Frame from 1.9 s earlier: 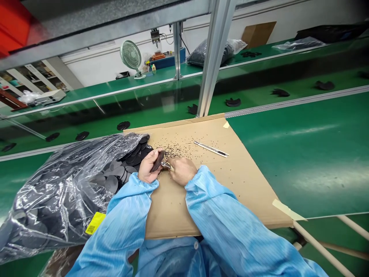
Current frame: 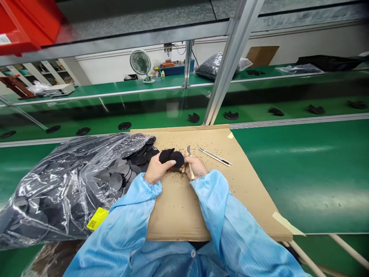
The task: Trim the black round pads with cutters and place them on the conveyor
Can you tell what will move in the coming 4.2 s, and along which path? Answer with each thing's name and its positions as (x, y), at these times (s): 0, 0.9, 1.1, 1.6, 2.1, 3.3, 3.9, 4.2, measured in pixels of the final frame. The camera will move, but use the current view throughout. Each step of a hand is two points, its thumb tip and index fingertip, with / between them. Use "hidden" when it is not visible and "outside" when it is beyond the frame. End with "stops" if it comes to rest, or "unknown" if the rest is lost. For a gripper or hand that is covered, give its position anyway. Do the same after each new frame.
black crescent-shaped pad: (165, 155) (166, 157) (167, 157) (166, 157) (166, 157) (168, 154) (146, 124) (146, 124)
black round pad: (177, 159) (174, 160) (175, 160) (174, 160) (173, 161) (170, 155) (146, 124) (146, 124)
black crescent-shaped pad: (194, 118) (194, 118) (194, 118) (194, 118) (194, 118) (194, 118) (194, 118) (203, 108)
left hand: (174, 160)/(172, 152) (173, 159)/(172, 153) (173, 159)/(172, 153) (174, 158)/(172, 153) (174, 158)/(170, 153) (170, 150)/(167, 146) (170, 121)/(165, 116) (185, 120)/(177, 115)
right hand: (181, 157)/(182, 156) (174, 158)/(177, 155) (174, 158)/(179, 156) (173, 158)/(178, 156) (173, 156)/(179, 155) (178, 155)/(177, 153) (180, 152)/(179, 155) (182, 152)/(181, 155)

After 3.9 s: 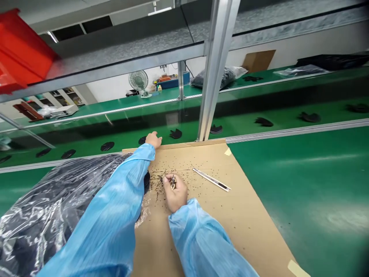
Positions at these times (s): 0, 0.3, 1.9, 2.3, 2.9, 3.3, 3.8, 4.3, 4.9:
small cutters with cream handles: (172, 183) (175, 182) hidden hidden (163, 185) (158, 187) stops
black crescent-shaped pad: (176, 134) (180, 133) (112, 201) (104, 203) (89, 209) (101, 204) (103, 204) (102, 203) (112, 203)
left hand: (162, 138)/(157, 133) (177, 136)/(169, 131) (148, 179)/(150, 176) (144, 179)/(145, 174) (137, 181)/(138, 177) (139, 181)/(139, 178) (140, 182)/(139, 178) (140, 180)/(139, 177) (140, 178)/(140, 175)

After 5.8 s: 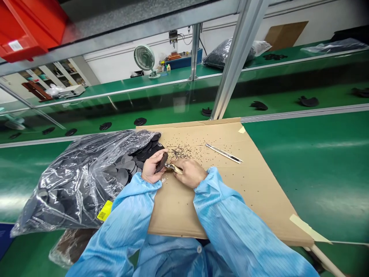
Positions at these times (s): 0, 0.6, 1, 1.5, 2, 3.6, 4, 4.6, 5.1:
small cutters with cream handles: (174, 168) (173, 169) (179, 160) (178, 160) (180, 159) hidden (187, 155) (188, 149) (184, 152)
black crescent-shaped pad: (161, 162) (162, 162) (156, 158) (145, 158) (154, 157) (163, 143) (156, 146) (165, 153) (166, 154)
left hand: (164, 155)/(167, 151) (166, 155)/(169, 152) (160, 155)/(163, 149) (154, 150)/(156, 155) (157, 148)/(160, 153) (164, 146)/(168, 144) (165, 149)/(160, 145) (172, 155)/(169, 147) (172, 156)/(171, 149)
right hand: (177, 172)/(170, 169) (179, 173)/(174, 174) (175, 165)/(173, 163) (174, 165)/(170, 157) (175, 162)/(172, 153) unknown

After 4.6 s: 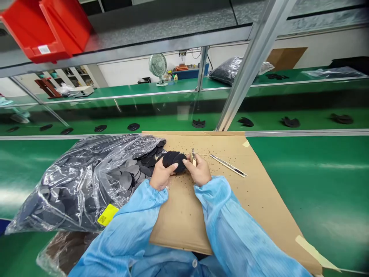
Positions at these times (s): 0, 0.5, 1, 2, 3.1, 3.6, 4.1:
small cutters with cream handles: (194, 158) (189, 160) (192, 159) (185, 167) (196, 161) (191, 159) (195, 157)
black crescent-shaped pad: (198, 123) (198, 123) (198, 123) (198, 123) (198, 123) (191, 128) (178, 136)
left hand: (178, 163)/(174, 154) (178, 164)/(177, 156) (178, 164)/(178, 158) (173, 158)/(177, 163) (174, 124)/(169, 118) unknown
right hand: (184, 159)/(186, 158) (180, 162)/(183, 158) (179, 164)/(184, 160) (179, 165)/(175, 163) (192, 157)/(192, 157) (185, 159)/(191, 156) (191, 155)/(193, 154)

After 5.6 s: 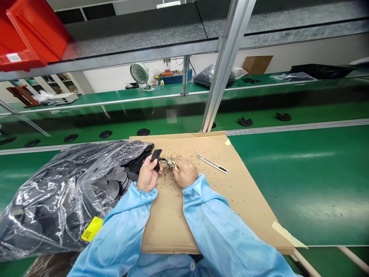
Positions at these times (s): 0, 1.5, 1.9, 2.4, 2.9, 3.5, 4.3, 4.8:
small cutters with cream handles: (172, 164) (174, 163) (173, 165) (167, 172) (167, 173) (167, 172) (176, 163) (152, 162)
black crescent-shaped pad: (156, 158) (154, 154) (158, 159) (156, 167) (157, 168) (155, 167) (143, 152) (131, 152)
left hand: (159, 160)/(156, 155) (157, 158)/(154, 159) (157, 159)/(156, 156) (159, 162)/(159, 157) (159, 162)/(160, 158) (159, 163)/(160, 158) (143, 153)/(139, 151) (138, 155)/(134, 155)
right hand: (175, 168)/(171, 162) (171, 167)/(169, 163) (171, 168)/(168, 164) (168, 174)/(164, 168) (169, 175)/(165, 172) (168, 175)/(165, 175) (172, 165)/(171, 162) (157, 170)/(149, 161)

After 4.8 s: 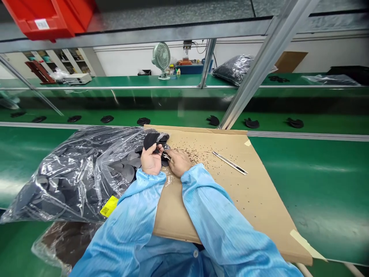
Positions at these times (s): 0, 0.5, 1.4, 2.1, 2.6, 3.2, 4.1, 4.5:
small cutters with cream handles: (167, 152) (196, 151) (192, 153) (192, 153) (195, 155) (188, 157) (204, 158) (205, 158)
black crescent-shaped pad: (153, 140) (168, 150) (174, 150) (173, 150) (176, 152) (176, 152) (176, 126) hidden
black round pad: (165, 156) (186, 150) (181, 154) (180, 153) (183, 156) (177, 153) (177, 127) hidden
black round pad: (164, 162) (179, 167) stops
left hand: (157, 143)/(152, 143) (170, 145)/(170, 149) (181, 152)/(174, 147) (180, 152)/(175, 146) (183, 155)/(178, 148) (176, 152)/(176, 152) (178, 126)/(177, 121) (195, 120)/(189, 113)
right hand: (171, 161)/(164, 151) (191, 154)/(189, 146) (184, 152)/(185, 152) (182, 151)/(184, 150) (183, 152)/(187, 150) (183, 154)/(179, 153) (198, 153)/(197, 154) (201, 152)/(199, 153)

